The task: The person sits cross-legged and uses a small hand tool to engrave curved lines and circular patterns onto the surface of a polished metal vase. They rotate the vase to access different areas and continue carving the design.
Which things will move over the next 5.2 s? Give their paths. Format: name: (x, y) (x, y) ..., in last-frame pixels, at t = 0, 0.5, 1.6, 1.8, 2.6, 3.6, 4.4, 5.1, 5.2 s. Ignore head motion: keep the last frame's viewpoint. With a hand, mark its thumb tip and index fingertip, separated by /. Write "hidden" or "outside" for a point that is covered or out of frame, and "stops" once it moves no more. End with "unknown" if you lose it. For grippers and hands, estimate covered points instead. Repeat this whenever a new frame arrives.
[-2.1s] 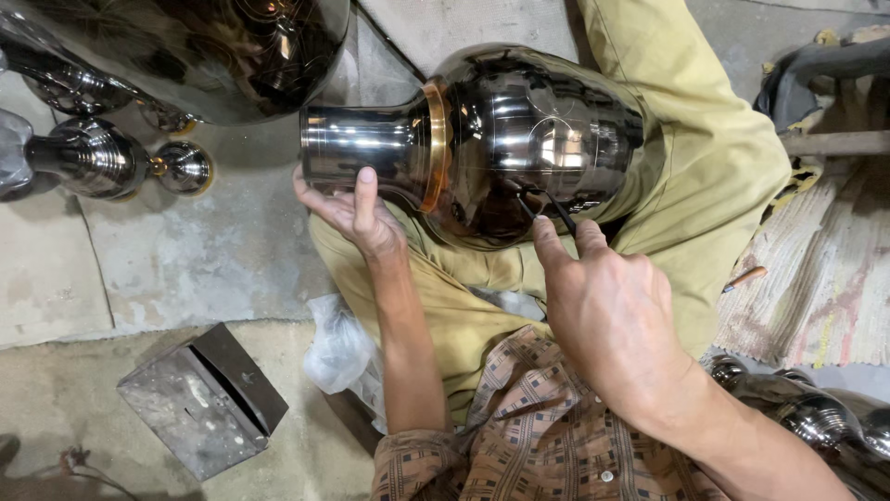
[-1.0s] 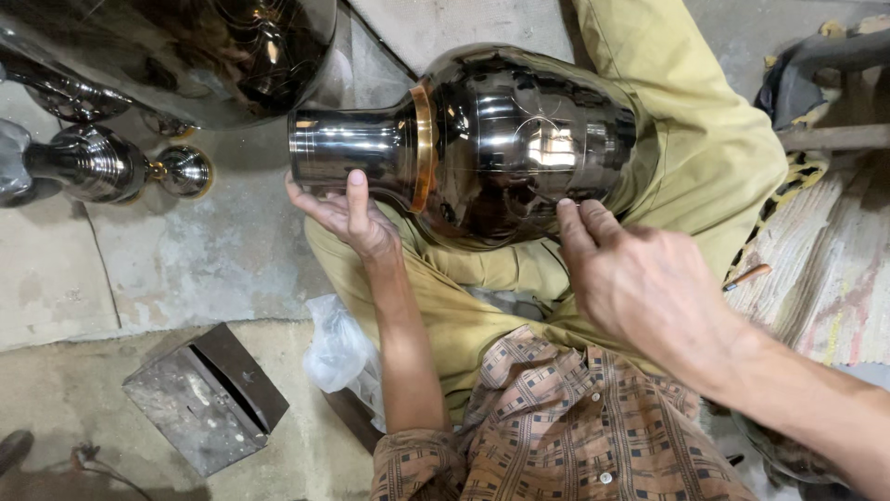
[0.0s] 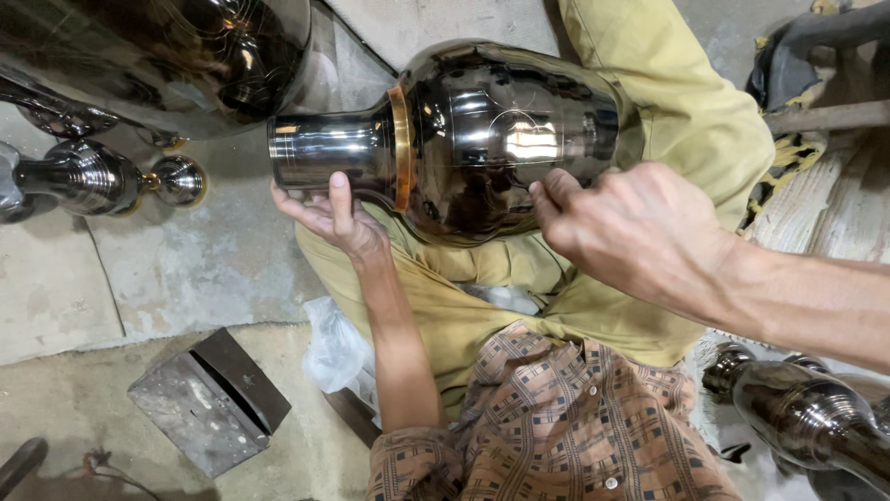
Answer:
black metal divider compass: hidden hidden (614, 251) (610, 242) (592, 185) (584, 182) (577, 177) stops
left hand: (340, 179)/(275, 172) (336, 177)/(271, 169) (286, 168)/(294, 148) (289, 159)/(296, 149) (522, 226)/(502, 207) (527, 215)/(525, 183) stops
right hand: (581, 203)/(538, 183) (583, 191)/(557, 173) (597, 277)/(592, 231) (596, 265)/(587, 226) (590, 217)/(593, 162) (585, 211)/(577, 168) (582, 198)/(577, 152) stops

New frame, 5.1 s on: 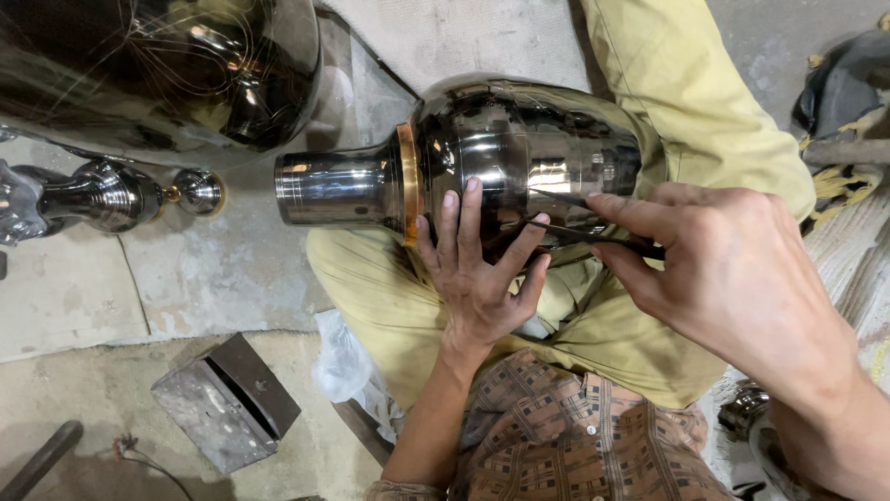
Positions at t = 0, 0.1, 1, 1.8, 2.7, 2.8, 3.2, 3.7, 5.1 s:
black metal divider compass: (599, 228) (597, 227) (598, 229) (594, 223) (556, 220) (550, 220) (539, 211) (539, 207) (607, 222)
left hand: (548, 253)/(545, 219) (548, 253)/(545, 219) (548, 252)/(547, 219) (549, 253)/(548, 220) (546, 252)/(538, 213) (546, 251)/(537, 213) (544, 251)/(538, 220) (342, 204)/(322, 204) (324, 181)/(298, 186)
right hand: (606, 254)/(605, 204) (608, 254)/(606, 204) (610, 252)/(607, 206) (611, 237)/(601, 197) (584, 219)/(529, 194) (573, 218)/(524, 193) (570, 212)/(564, 188) (573, 209)/(548, 182) (613, 232)/(589, 183)

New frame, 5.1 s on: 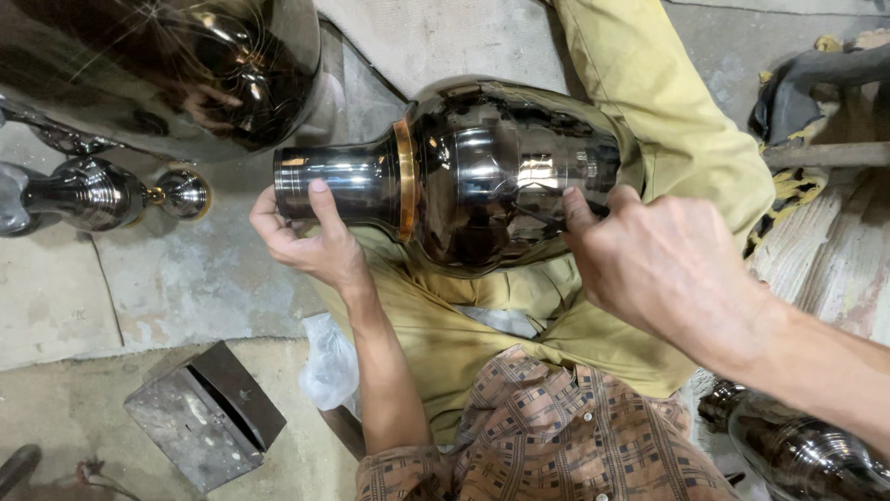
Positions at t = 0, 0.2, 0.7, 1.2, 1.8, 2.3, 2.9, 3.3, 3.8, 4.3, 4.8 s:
black metal divider compass: (588, 212) (578, 224) (562, 232) (556, 234) (599, 305) (607, 296) (623, 282) (616, 250) (594, 251) (588, 250) (559, 233)
left hand: (316, 180)/(288, 186) (315, 182)/(289, 189) (312, 186)/(286, 192) (307, 184)/(280, 191) (278, 205)/(272, 174) (273, 188)/(291, 147) (271, 180)/(275, 170) (382, 233)/(323, 239) (545, 254)/(539, 220) (534, 248)/(539, 220) (535, 254)/(534, 232)
right hand: (594, 219)/(570, 177) (599, 241)/(563, 187) (598, 266)/(574, 205) (599, 275)/(567, 218) (612, 338)/(606, 276) (615, 322)/(607, 260) (609, 299)/(614, 237) (604, 273)/(627, 225) (591, 274)/(598, 227) (588, 270)/(595, 225) (590, 266)/(573, 236)

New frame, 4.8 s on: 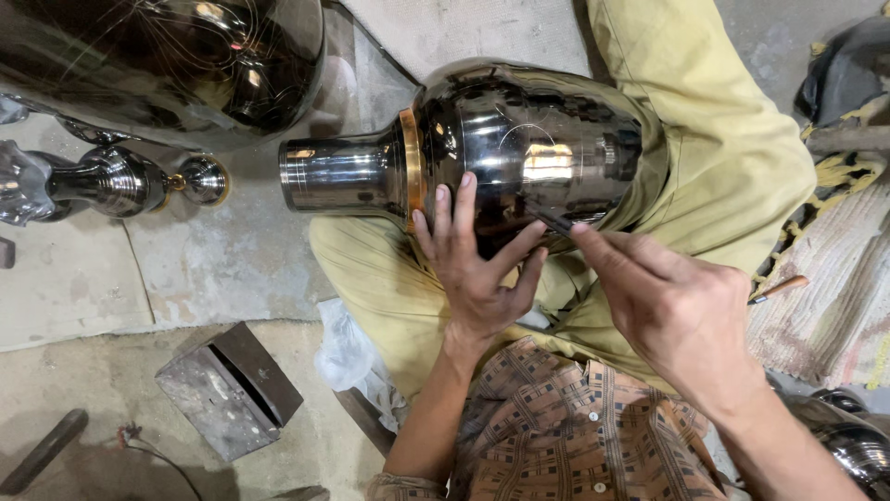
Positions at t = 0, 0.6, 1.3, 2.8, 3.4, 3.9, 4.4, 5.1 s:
black metal divider compass: (567, 228) (583, 254) (583, 252) (580, 245) stops
left hand: (545, 246)/(544, 225) (525, 244)/(491, 238) (527, 242)/(490, 236) stops
right hand: (600, 263)/(581, 231) (627, 291)/(573, 262) (625, 288)/(568, 259) (639, 286)/(572, 256) (636, 283)/(568, 256) (636, 280)/(567, 262) stops

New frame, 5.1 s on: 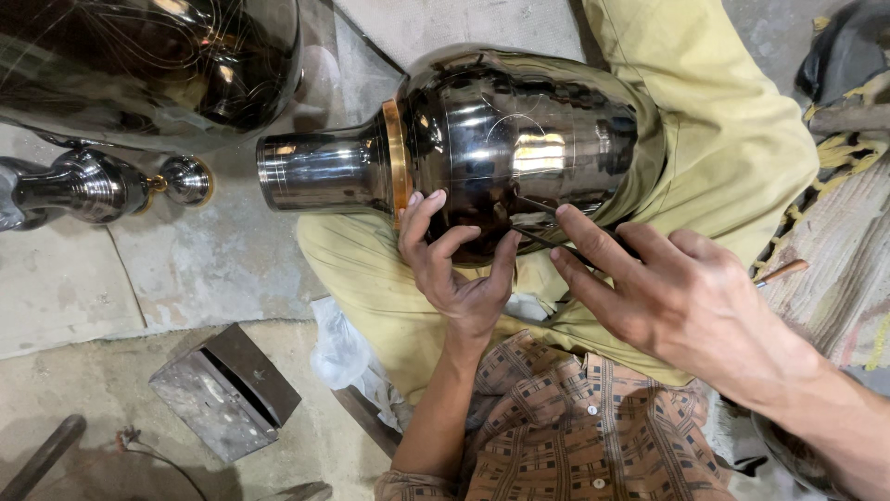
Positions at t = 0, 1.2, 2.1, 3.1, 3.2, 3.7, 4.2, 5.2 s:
black metal divider compass: (570, 239) (566, 239) (566, 238) (566, 235) (566, 236) (568, 234) (567, 233) (547, 231)
left hand: (518, 231)/(475, 230) (516, 231)/(465, 226) (516, 228)/(461, 224) (517, 228)/(462, 225) (518, 226)/(461, 224) (519, 231)/(463, 224) (517, 229)/(461, 223) (309, 212)/(263, 203)
right hand: (632, 268)/(557, 255) (624, 273)/(575, 255) (628, 282)/(575, 249) (623, 279)/(571, 247) (622, 279)/(570, 247) (621, 279)/(574, 249) (620, 276)/(572, 248) (560, 272)/(559, 231)

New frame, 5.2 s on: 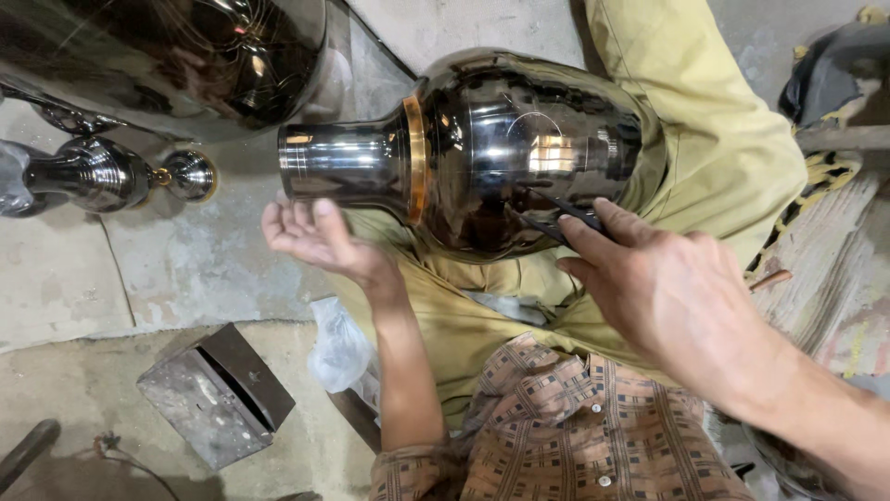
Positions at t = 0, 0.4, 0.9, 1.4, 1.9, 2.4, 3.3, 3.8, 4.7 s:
black metal divider compass: (565, 223) (559, 225) (549, 224) (565, 229) (581, 228) (578, 193) (600, 220) (613, 235) (624, 219)
left hand: (323, 203)/(274, 194) (332, 178)/(287, 162) (342, 175)/(293, 165) (340, 172)/(290, 165) (337, 173)/(287, 162) (333, 171)/(283, 160) (323, 178)/(277, 159) (318, 174)/(332, 132) (353, 204)/(314, 215)
right hand: (578, 261)/(575, 224) (585, 274)/(538, 199) (559, 259)/(524, 195) (598, 260)/(528, 212) (584, 256)/(558, 192) (598, 203)/(539, 173) (608, 186)/(623, 204) (611, 248)/(594, 203) (612, 250)/(631, 182)

